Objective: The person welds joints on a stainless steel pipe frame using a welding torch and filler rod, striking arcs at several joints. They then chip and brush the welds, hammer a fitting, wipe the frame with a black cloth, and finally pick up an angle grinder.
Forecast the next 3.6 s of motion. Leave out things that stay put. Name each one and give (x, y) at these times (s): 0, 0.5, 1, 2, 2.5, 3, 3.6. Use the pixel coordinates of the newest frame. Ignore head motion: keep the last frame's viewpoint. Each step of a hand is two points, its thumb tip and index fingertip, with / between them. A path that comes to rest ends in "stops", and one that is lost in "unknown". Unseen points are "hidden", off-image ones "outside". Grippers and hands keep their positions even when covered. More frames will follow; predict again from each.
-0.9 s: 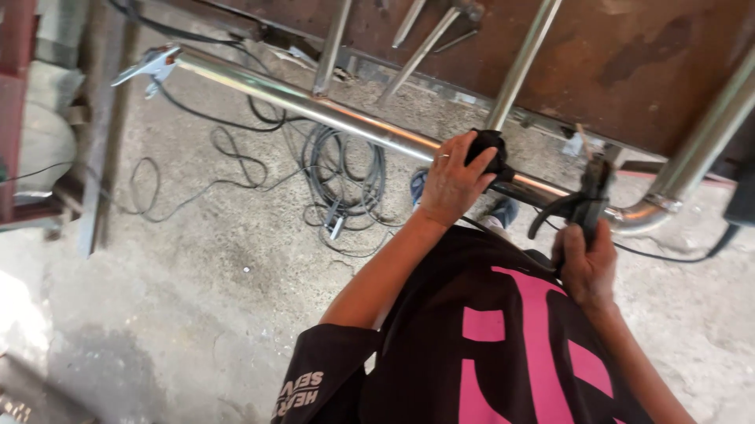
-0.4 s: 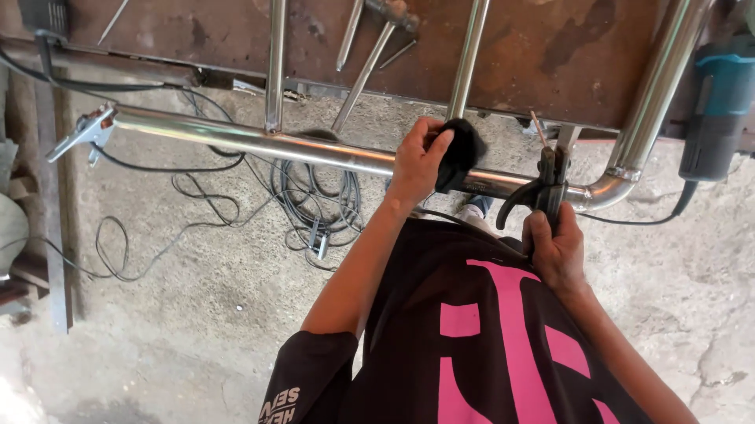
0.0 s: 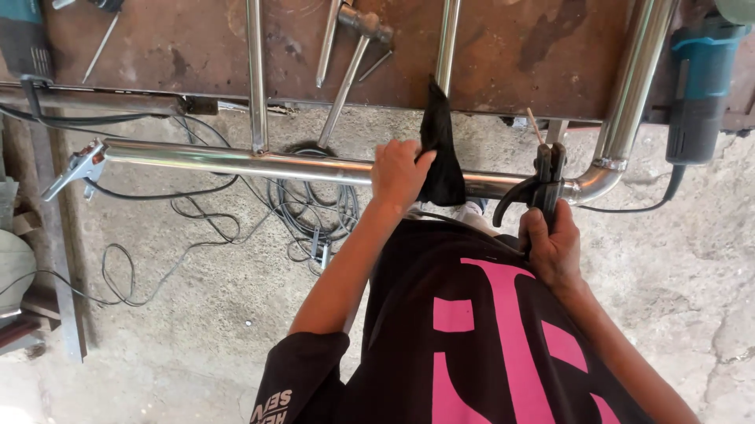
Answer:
black welding electrode holder: (546, 191) (514, 181) (402, 214) outside outside outside hidden
teal angle grinder with green disc: (702, 85) (702, 85) (702, 85) (702, 85) (702, 85) (681, 64) (589, 109)
left hand: (437, 155)/(422, 152) (449, 171)/(415, 133) (430, 257)/(421, 259) (178, 8)/(158, 22) (185, 40)/(153, 41) (298, 212)/(293, 212) (507, 244)/(497, 180)
right hand: (532, 208)/(531, 221) (509, 200)/(507, 212) (410, 237)/(388, 229) (422, 197)/(425, 198) (563, 117)/(569, 111) (658, 90)/(678, 85) (539, 121)/(550, 121)

